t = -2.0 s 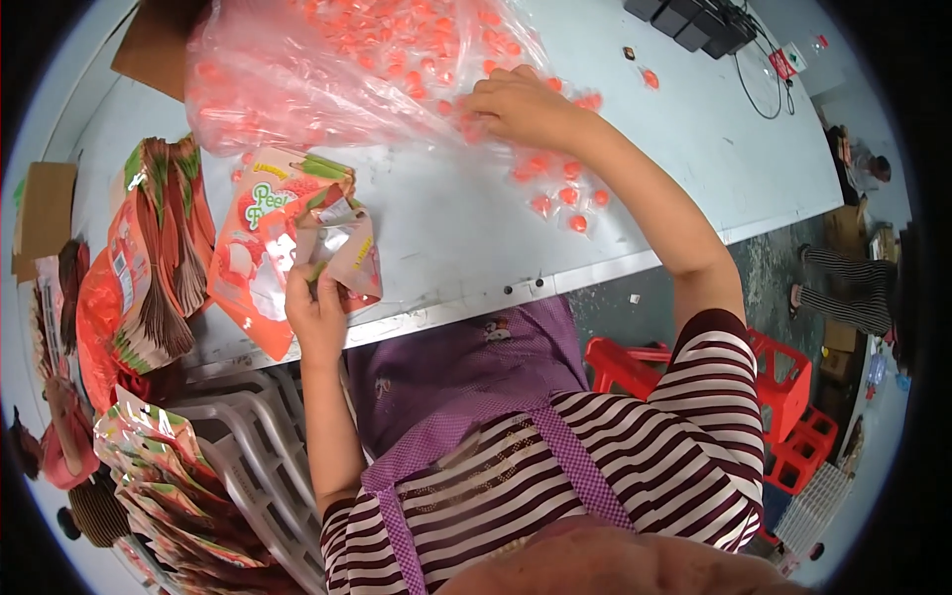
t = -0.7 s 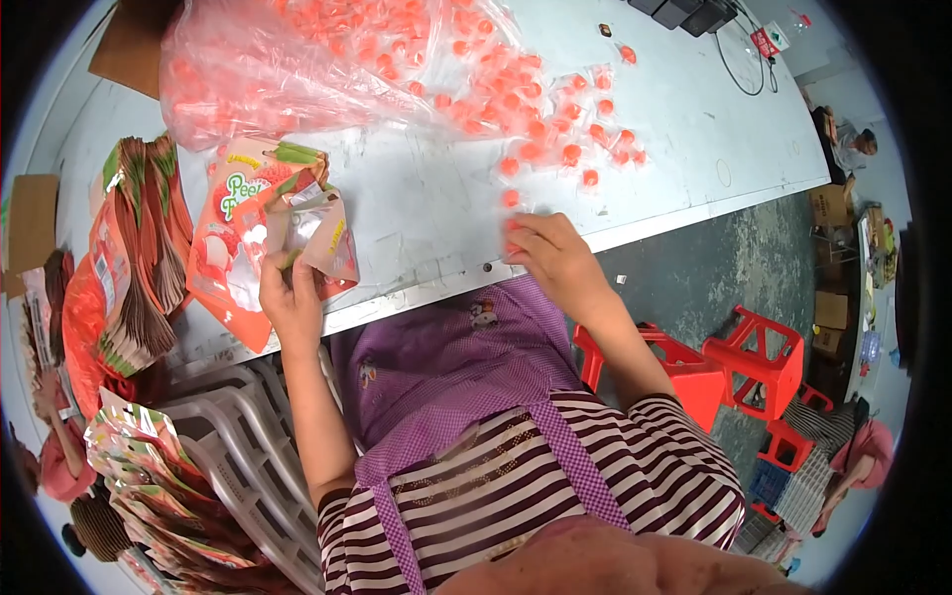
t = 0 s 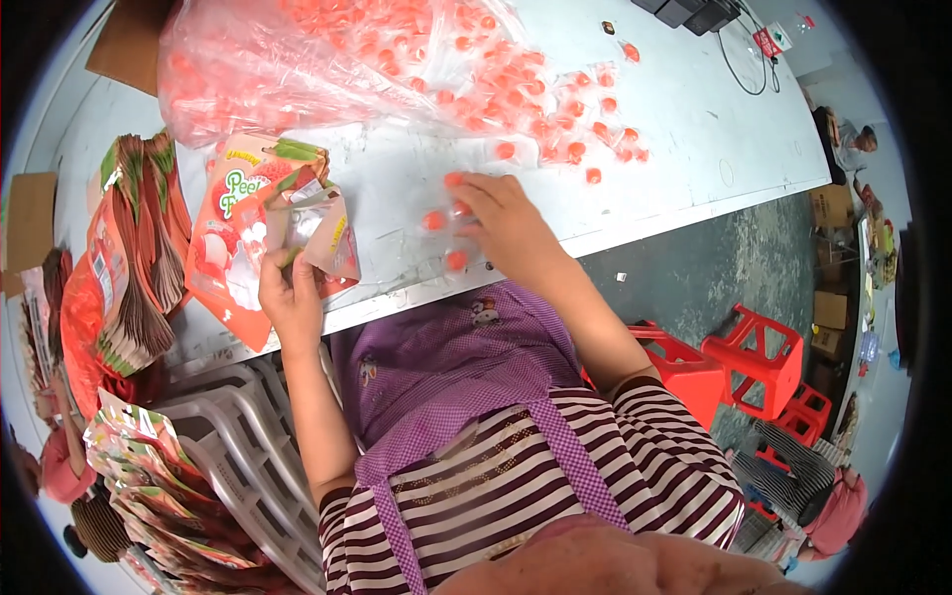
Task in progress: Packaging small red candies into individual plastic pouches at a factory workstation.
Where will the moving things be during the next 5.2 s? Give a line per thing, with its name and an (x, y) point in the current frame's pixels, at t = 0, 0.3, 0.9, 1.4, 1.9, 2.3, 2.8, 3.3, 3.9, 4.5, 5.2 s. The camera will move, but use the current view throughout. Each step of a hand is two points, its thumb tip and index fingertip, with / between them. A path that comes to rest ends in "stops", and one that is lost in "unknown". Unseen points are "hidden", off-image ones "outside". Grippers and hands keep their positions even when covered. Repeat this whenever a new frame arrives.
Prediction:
right hand: (467, 232)/(453, 187) (494, 204)/(490, 169) (578, 174)/(589, 154) (588, 176)/(596, 159) (501, 194)/(506, 156) (484, 271)/(476, 230) (460, 271)/(453, 226) (480, 204)/(486, 162) (578, 190)/(588, 165) (524, 158)/(551, 128) (529, 153)/(561, 112)

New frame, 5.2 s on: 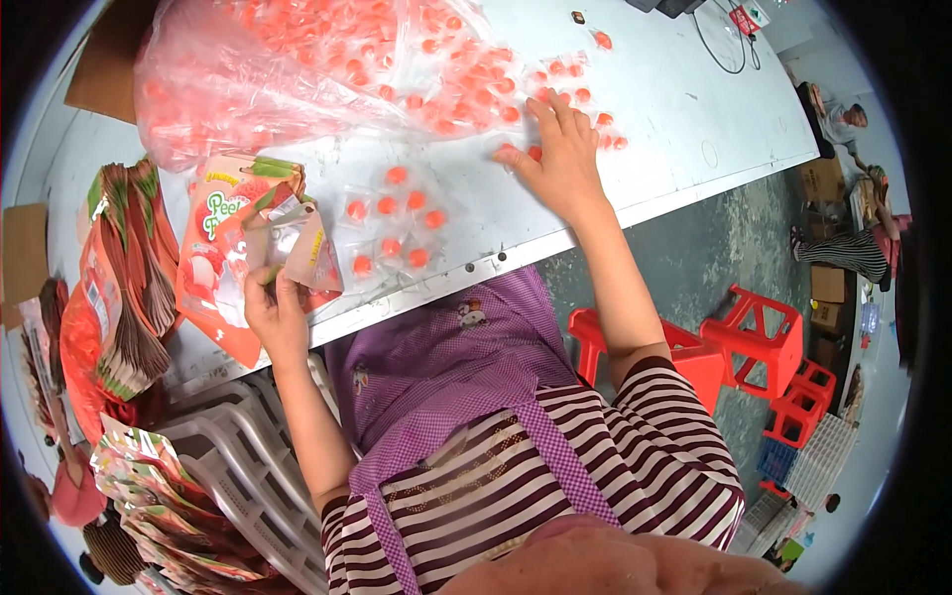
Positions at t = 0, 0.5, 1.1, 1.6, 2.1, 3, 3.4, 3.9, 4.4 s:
handful of wrapped red candies: hidden hidden hidden hidden (470, 200) (470, 200) (470, 200) (441, 206) (415, 201)
right hand: (504, 151)/(533, 106) (506, 172)/(519, 145) (483, 142)/(482, 118) (503, 160)/(507, 140) (544, 133)/(562, 101) (592, 156)/(606, 145) (535, 183)/(545, 165) (464, 271)/(439, 180) (436, 253)/(412, 186)

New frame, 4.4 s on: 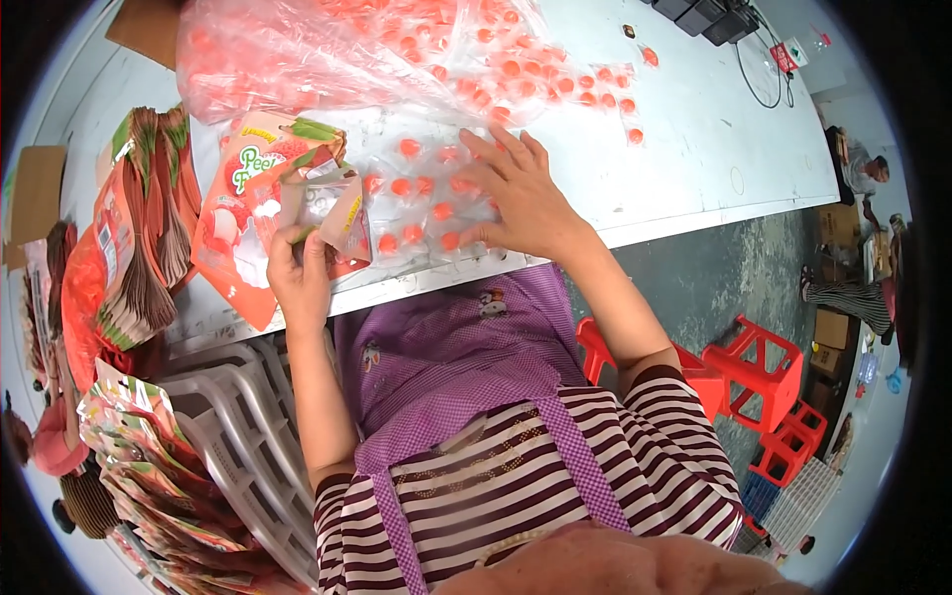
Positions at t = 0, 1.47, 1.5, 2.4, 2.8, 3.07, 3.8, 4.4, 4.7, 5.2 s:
open red printed candy pouch: (323, 213) (300, 227) (298, 222) (300, 214) (300, 211) (292, 225) (330, 223) (339, 216) (340, 206) (322, 228)
handful of wrapped red candies: (464, 181) (500, 193) (502, 193) (511, 194) (514, 195) (513, 192) (513, 165) (425, 193) (392, 187) (354, 193)
left hand: (314, 232)/(312, 235) (288, 240)/(287, 234) (288, 239)/(287, 233) (285, 231)/(286, 222) (285, 231)/(283, 222) (282, 240)/(277, 230) (374, 242)/(356, 234) (408, 242)/(399, 225) (404, 232)/(393, 219) (383, 225)/(384, 207)
right hand: (468, 239)/(453, 170) (451, 244)/(441, 183) (450, 244)/(441, 184) (443, 243)/(438, 188) (444, 244)/(443, 194) (460, 230)/(468, 205) (507, 151)/(515, 156) (396, 139)/(403, 155) (405, 117)/(399, 136) (393, 148)/(380, 131)

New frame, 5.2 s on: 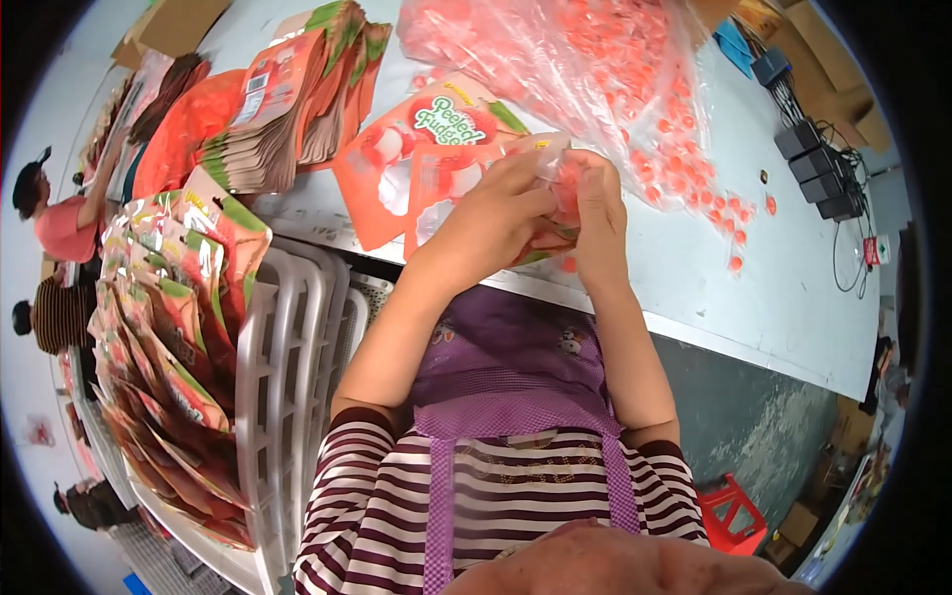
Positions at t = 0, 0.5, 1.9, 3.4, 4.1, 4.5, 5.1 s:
open red printed candy pouch: (488, 196) (474, 198) (469, 319) (500, 257) (519, 218) (532, 214) (532, 212)
handful of wrapped red candies: (568, 181) (550, 201) (483, 312) hidden hidden hidden hidden
handful of wrapped red candies: (566, 221) (566, 221) (566, 221) (555, 184) (596, 178) (632, 173) (572, 193)
left hand: (537, 223)/(548, 210) (538, 229)/(544, 207) (441, 351)/(435, 341) (466, 296)/(440, 294) (509, 238)/(510, 228) (521, 233)/(523, 229) (524, 228)/(524, 226)
right hand: (584, 170)/(571, 153) (549, 186)/(551, 165) (487, 380)/(473, 353) (531, 224)/(534, 184) (581, 177)/(587, 176) (686, 148)/(652, 145) (572, 180)/(568, 193)

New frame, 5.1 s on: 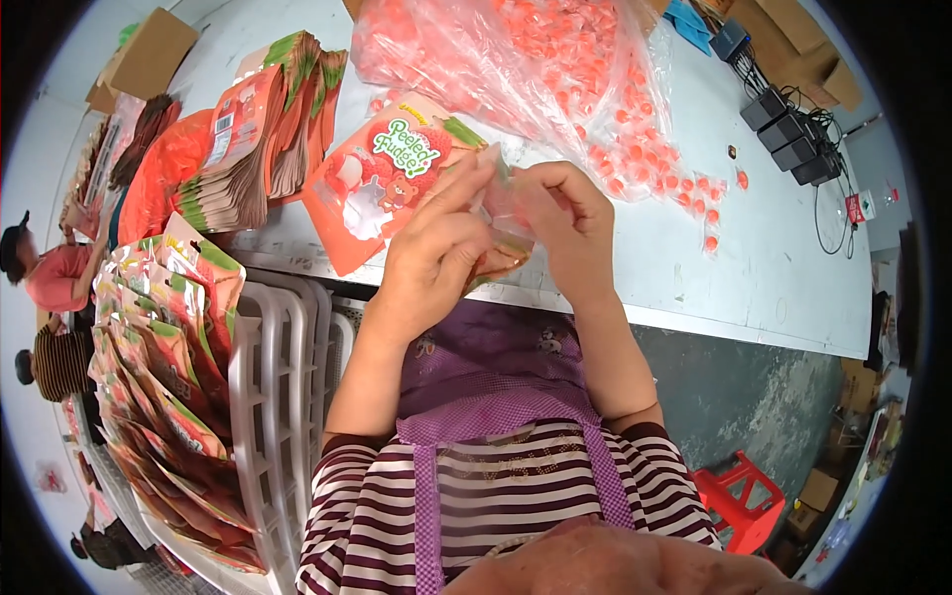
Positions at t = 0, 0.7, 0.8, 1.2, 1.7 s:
open red printed candy pouch: (488, 223) (493, 248) (499, 256) (391, 247) (425, 224)
handful of wrapped red candies: (521, 201) (515, 235) hidden hidden hidden
left hand: (482, 239)/(482, 238) (495, 265)/(491, 267) (493, 276)/(491, 277) (349, 274)/(336, 275) (403, 264)/(392, 258)
right hand: (521, 188)/(519, 201) (555, 234)/(517, 203) (564, 228)/(521, 205) (516, 234)/(525, 175) (483, 238)/(492, 220)

